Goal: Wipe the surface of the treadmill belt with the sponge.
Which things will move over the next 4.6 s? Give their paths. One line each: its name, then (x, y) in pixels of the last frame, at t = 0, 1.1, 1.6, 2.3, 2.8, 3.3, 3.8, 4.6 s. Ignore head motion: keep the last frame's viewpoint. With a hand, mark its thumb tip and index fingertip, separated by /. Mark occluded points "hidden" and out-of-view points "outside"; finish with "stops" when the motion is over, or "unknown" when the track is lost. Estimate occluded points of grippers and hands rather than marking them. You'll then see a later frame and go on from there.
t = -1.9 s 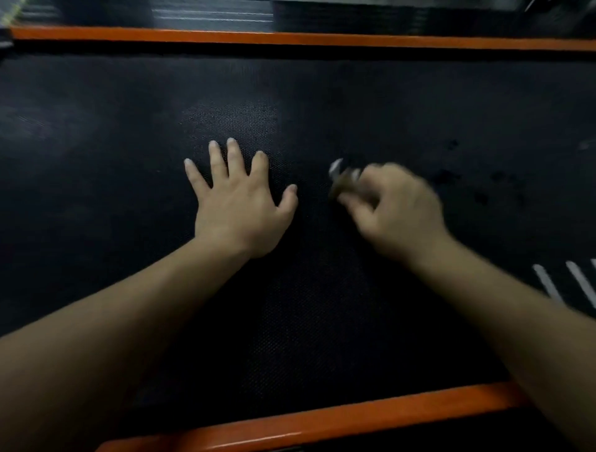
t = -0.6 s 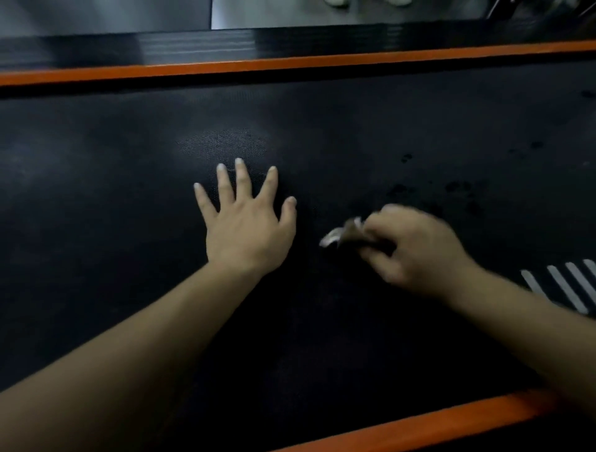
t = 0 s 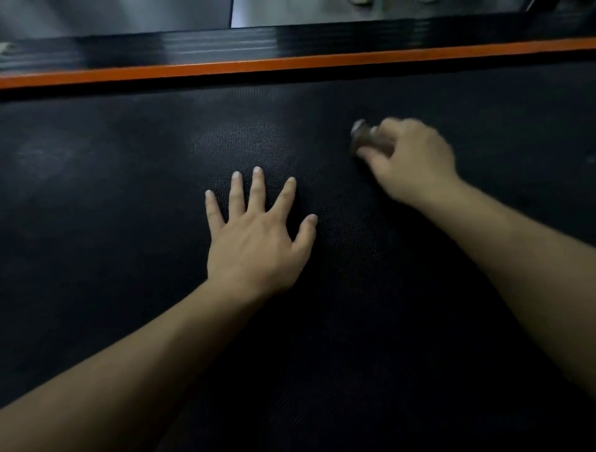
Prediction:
brown sponge with white loop: (369, 139) (414, 73) (417, 138) (423, 227) (469, 267) (554, 224) (525, 219) (486, 138)
left hand: (311, 213)/(290, 172) (341, 204)/(306, 180) (355, 208)/(318, 168) (353, 211)/(317, 170) (363, 228)/(353, 187) (424, 207)/(406, 173) (440, 189)/(401, 165) (475, 195)/(436, 156)
right hand: (361, 149)/(371, 146) (405, 80)/(417, 78) (411, 146)/(425, 147) (418, 243)/(431, 242) (467, 280)/(487, 283) (536, 236)/(569, 241) (516, 234)/(544, 234) (481, 149)/(491, 146)

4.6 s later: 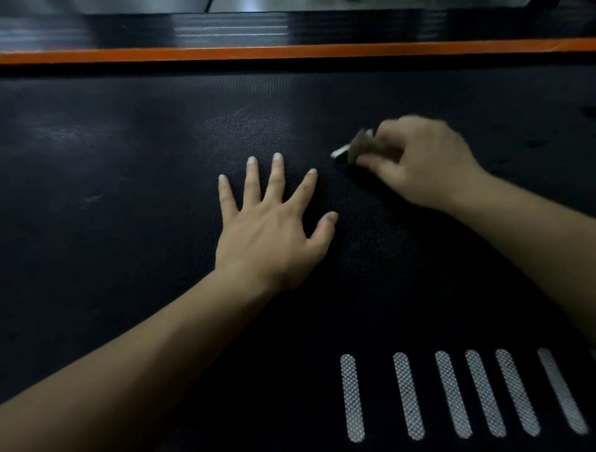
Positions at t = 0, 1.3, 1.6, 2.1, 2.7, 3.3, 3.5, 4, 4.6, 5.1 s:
brown sponge with white loop: (367, 147) (416, 68) (439, 71) (416, 144) (504, 212) (480, 307) (515, 250) (544, 153) (474, 175) (510, 86)
left hand: (332, 211)/(311, 163) (334, 209)/(313, 161) (334, 210)/(312, 163) (339, 212)/(315, 165) (338, 214)/(316, 168) (388, 216)/(374, 177) (401, 216)/(381, 180) (421, 191)/(406, 156) (420, 193)/(397, 156) (438, 185)/(399, 161)
right hand: (360, 159)/(375, 156) (405, 74)/(419, 71) (428, 74)/(445, 70) (405, 152)/(424, 157) (483, 225)/(511, 232) (467, 326)/(503, 329) (511, 256)/(530, 267) (529, 159)/(543, 158) (467, 186)/(481, 184) (497, 94)/(507, 90)

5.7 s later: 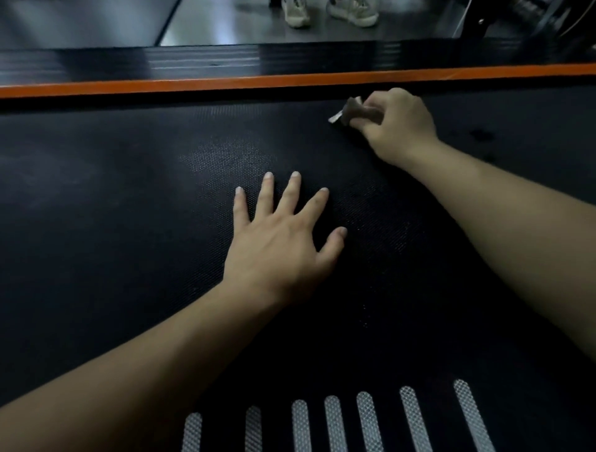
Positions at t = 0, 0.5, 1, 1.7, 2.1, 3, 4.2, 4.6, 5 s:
brown sponge with white loop: (358, 112) (446, 114) (428, 173) (513, 236) (550, 231) (466, 191) (449, 126) (412, 107) (448, 110)
left hand: (343, 226)/(324, 181) (338, 225)/(322, 185) (335, 227)/(322, 187) (361, 226)/(347, 195) (377, 228)/(362, 195) (420, 210)/(396, 174) (461, 201)/(421, 163) (461, 201)/(421, 164) (466, 201)/(420, 163)
right hand: (349, 120)/(359, 120) (434, 125)/(444, 124) (423, 176)/(441, 187) (502, 242)/(511, 245) (541, 238)/(552, 245) (463, 197)/(483, 201) (448, 133)/(458, 137) (410, 111)/(417, 113) (450, 115)/(454, 116)

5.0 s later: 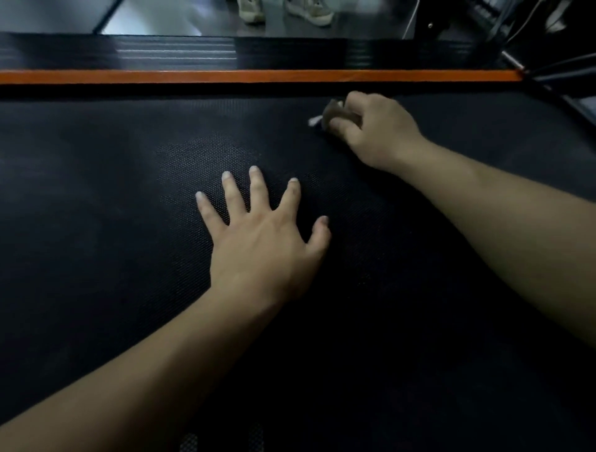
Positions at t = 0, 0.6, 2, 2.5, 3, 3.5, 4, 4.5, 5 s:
brown sponge with white loop: (336, 114) (413, 125) (429, 327) (525, 244) (471, 217) (472, 176) (474, 114) (447, 98) (442, 129)
left hand: (322, 213)/(291, 171) (330, 219)/(303, 175) (329, 228)/(313, 190) (360, 221)/(337, 192) (398, 228)/(371, 181) (424, 221)/(385, 179) (432, 226)/(395, 176) (436, 227)/(399, 175) (453, 211)/(414, 181)
right hand: (337, 119)/(345, 121) (408, 131)/(419, 133) (429, 348)/(435, 338) (509, 251)/(529, 257) (464, 229)/(489, 232) (467, 188)/(481, 188) (467, 120)/(474, 122) (443, 103)/(451, 105) (441, 137)/(452, 141)

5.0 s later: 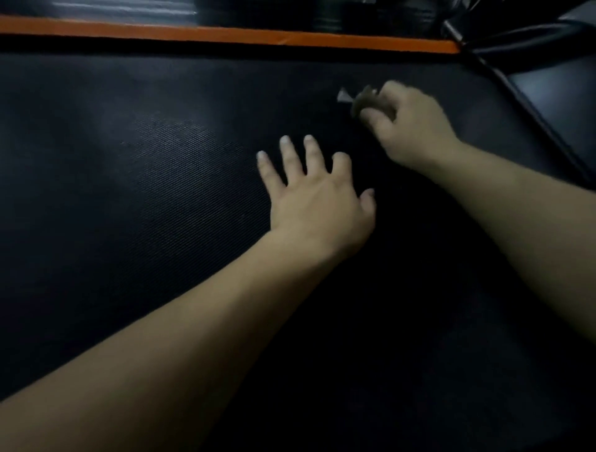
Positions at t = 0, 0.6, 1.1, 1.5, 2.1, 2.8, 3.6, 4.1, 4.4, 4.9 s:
brown sponge with white loop: (369, 103) (424, 65) (422, 67) (409, 94) (467, 104) (454, 139) (483, 85) (486, 120) (485, 133) (519, 132)
left hand: (368, 187)/(337, 156) (402, 183)/(356, 141) (410, 183)/(358, 139) (408, 182)/(358, 141) (403, 183)/(357, 142) (401, 178)/(372, 140) (407, 178)/(375, 140) (404, 181)/(374, 142) (406, 185)/(372, 145) (403, 185)/(370, 146)
right hand: (367, 111)/(379, 115) (419, 62)/(423, 66) (417, 75)/(421, 77) (407, 103)/(413, 105) (453, 113)/(458, 114) (450, 149)/(462, 151) (485, 87)/(496, 86) (483, 125)/(488, 123) (488, 136)/(487, 134) (522, 135)/(533, 133)

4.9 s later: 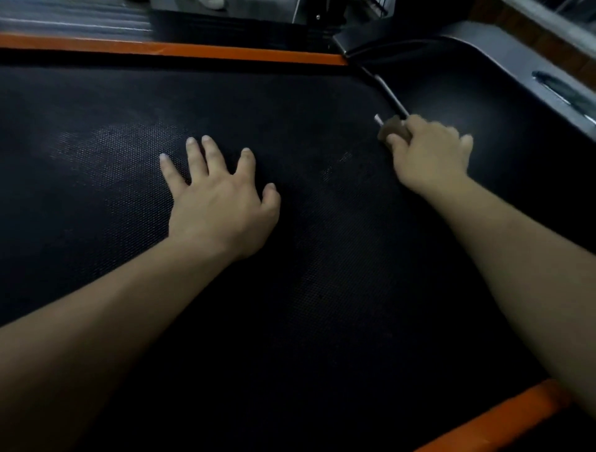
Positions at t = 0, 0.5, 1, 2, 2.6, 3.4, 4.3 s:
brown sponge with white loop: (393, 130) (311, 204) (397, 176) (343, 221) (385, 258) (443, 269) (350, 309)
left hand: (269, 183)/(242, 147) (266, 184)/(257, 153) (293, 240)/(265, 182) (222, 311)/(212, 244) (216, 312)/(205, 245) (219, 358)/(175, 280) outside/(47, 322)
right hand: (393, 133)/(407, 132) (311, 207)/(323, 203) (396, 179)/(409, 180) (341, 232)/(356, 223) (389, 268)/(407, 260) (451, 282)/(472, 275) (336, 312)/(363, 324)

